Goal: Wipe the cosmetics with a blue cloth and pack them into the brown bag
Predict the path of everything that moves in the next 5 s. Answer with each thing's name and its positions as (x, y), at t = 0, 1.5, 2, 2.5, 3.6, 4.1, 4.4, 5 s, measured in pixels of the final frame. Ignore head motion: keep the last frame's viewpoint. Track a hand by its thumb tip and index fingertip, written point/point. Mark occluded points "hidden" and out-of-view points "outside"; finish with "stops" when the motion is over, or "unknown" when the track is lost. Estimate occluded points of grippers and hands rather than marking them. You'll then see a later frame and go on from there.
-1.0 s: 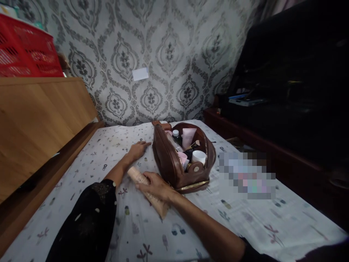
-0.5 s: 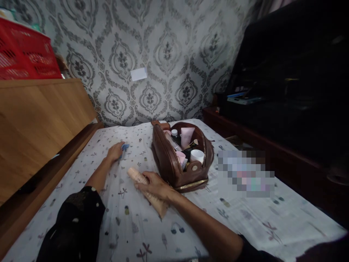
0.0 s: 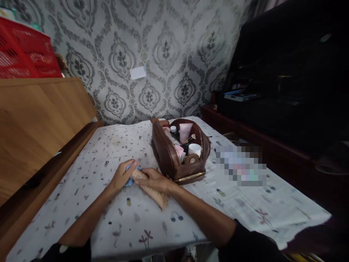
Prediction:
beige cosmetic tube: (149, 188) (143, 182) (134, 179) (136, 176) (129, 184) (130, 168) (125, 171) (126, 165)
blue cloth: (129, 177) (124, 172) (118, 167) hidden (126, 182) (109, 167) (108, 161) (111, 163)
left hand: (137, 162)/(139, 170) (127, 158)/(127, 166) (117, 154)/(121, 161) unknown
right hand: (134, 182)/(139, 182) (131, 181)/(135, 178) (130, 187)/(137, 178) (132, 183)/(133, 178) (137, 169)/(142, 166) (144, 162)/(147, 162) (134, 175)/(140, 169) (137, 175)/(138, 175)

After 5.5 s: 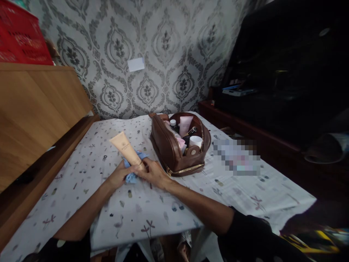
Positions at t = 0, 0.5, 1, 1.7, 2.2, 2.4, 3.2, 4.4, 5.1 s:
beige cosmetic tube: (128, 152) (128, 161) (128, 157) (127, 159) (163, 131) (183, 121) (177, 126) stops
blue cloth: (132, 171) (116, 163) (113, 163) (111, 160) (143, 126) (154, 124) (148, 148) (152, 161) (151, 162)
left hand: (138, 165)/(139, 155) (115, 146)/(118, 149) (109, 144)/(114, 152) (111, 142)/(110, 150) (143, 111)/(139, 119) (156, 117)/(151, 122) (151, 143)/(148, 146) (155, 154)/(152, 159) (157, 155)/(153, 159)
right hand: (134, 172)/(139, 169) (134, 177)/(138, 171) (138, 163)/(142, 155) (138, 173)/(139, 160) (181, 149)/(179, 138) (194, 134)/(194, 127) (182, 129)/(186, 130) (188, 118)/(183, 120) (185, 118)/(182, 119)

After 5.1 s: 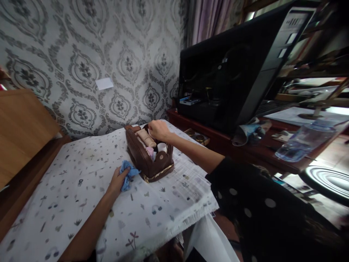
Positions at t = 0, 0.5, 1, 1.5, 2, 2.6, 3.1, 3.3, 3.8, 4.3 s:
blue cloth: (128, 174) (128, 175) (130, 168) (130, 169) (129, 170) (112, 166) (92, 176) stops
left hand: (133, 167)/(131, 171) (132, 167)/(130, 170) (131, 155)/(130, 149) (133, 157)/(131, 150) (133, 158)/(131, 150) (116, 157)/(116, 157) (107, 152)/(103, 150) (122, 133)/(121, 139) (134, 125)/(134, 128) (135, 121)/(134, 123)
right hand: (151, 129)/(150, 130) (153, 126)/(151, 128) (146, 133)/(149, 130) (139, 139)/(147, 130) (142, 137)/(146, 131) (148, 133)/(148, 134) stops

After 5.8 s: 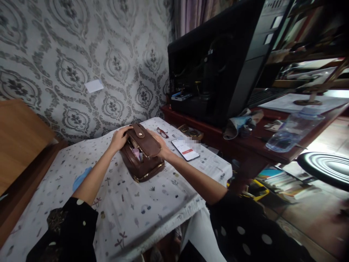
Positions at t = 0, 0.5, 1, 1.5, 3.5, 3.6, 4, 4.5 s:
left hand: (129, 134)/(134, 128) (129, 134)/(133, 130) (131, 145)/(134, 137) (140, 151)/(138, 138) unknown
right hand: (145, 140)/(143, 133) (142, 151)/(150, 138) (142, 147)/(147, 136) (146, 144)/(146, 136) (136, 156)/(142, 141) stops

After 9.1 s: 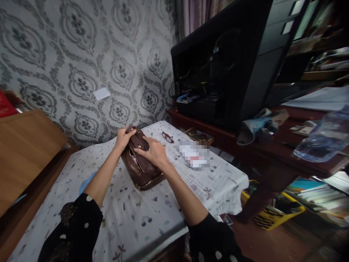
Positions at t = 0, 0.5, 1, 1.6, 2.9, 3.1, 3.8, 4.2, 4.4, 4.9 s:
left hand: (136, 130)/(133, 133) (123, 136)/(121, 139) (125, 140)/(123, 143) (137, 131)/(137, 132) (125, 141)/(126, 143) (128, 145)/(130, 147) (139, 131)/(137, 135) (143, 132)/(138, 140) (145, 136)/(143, 143) (148, 149)/(147, 147)
right hand: (135, 148)/(141, 137) (143, 149)/(145, 142) (143, 150)/(145, 143) (144, 152)/(149, 142) (140, 157)/(149, 143) (140, 157)/(149, 144) (150, 151)/(156, 142) (147, 152)/(154, 142) (147, 151)/(154, 143) (157, 147)/(153, 144)

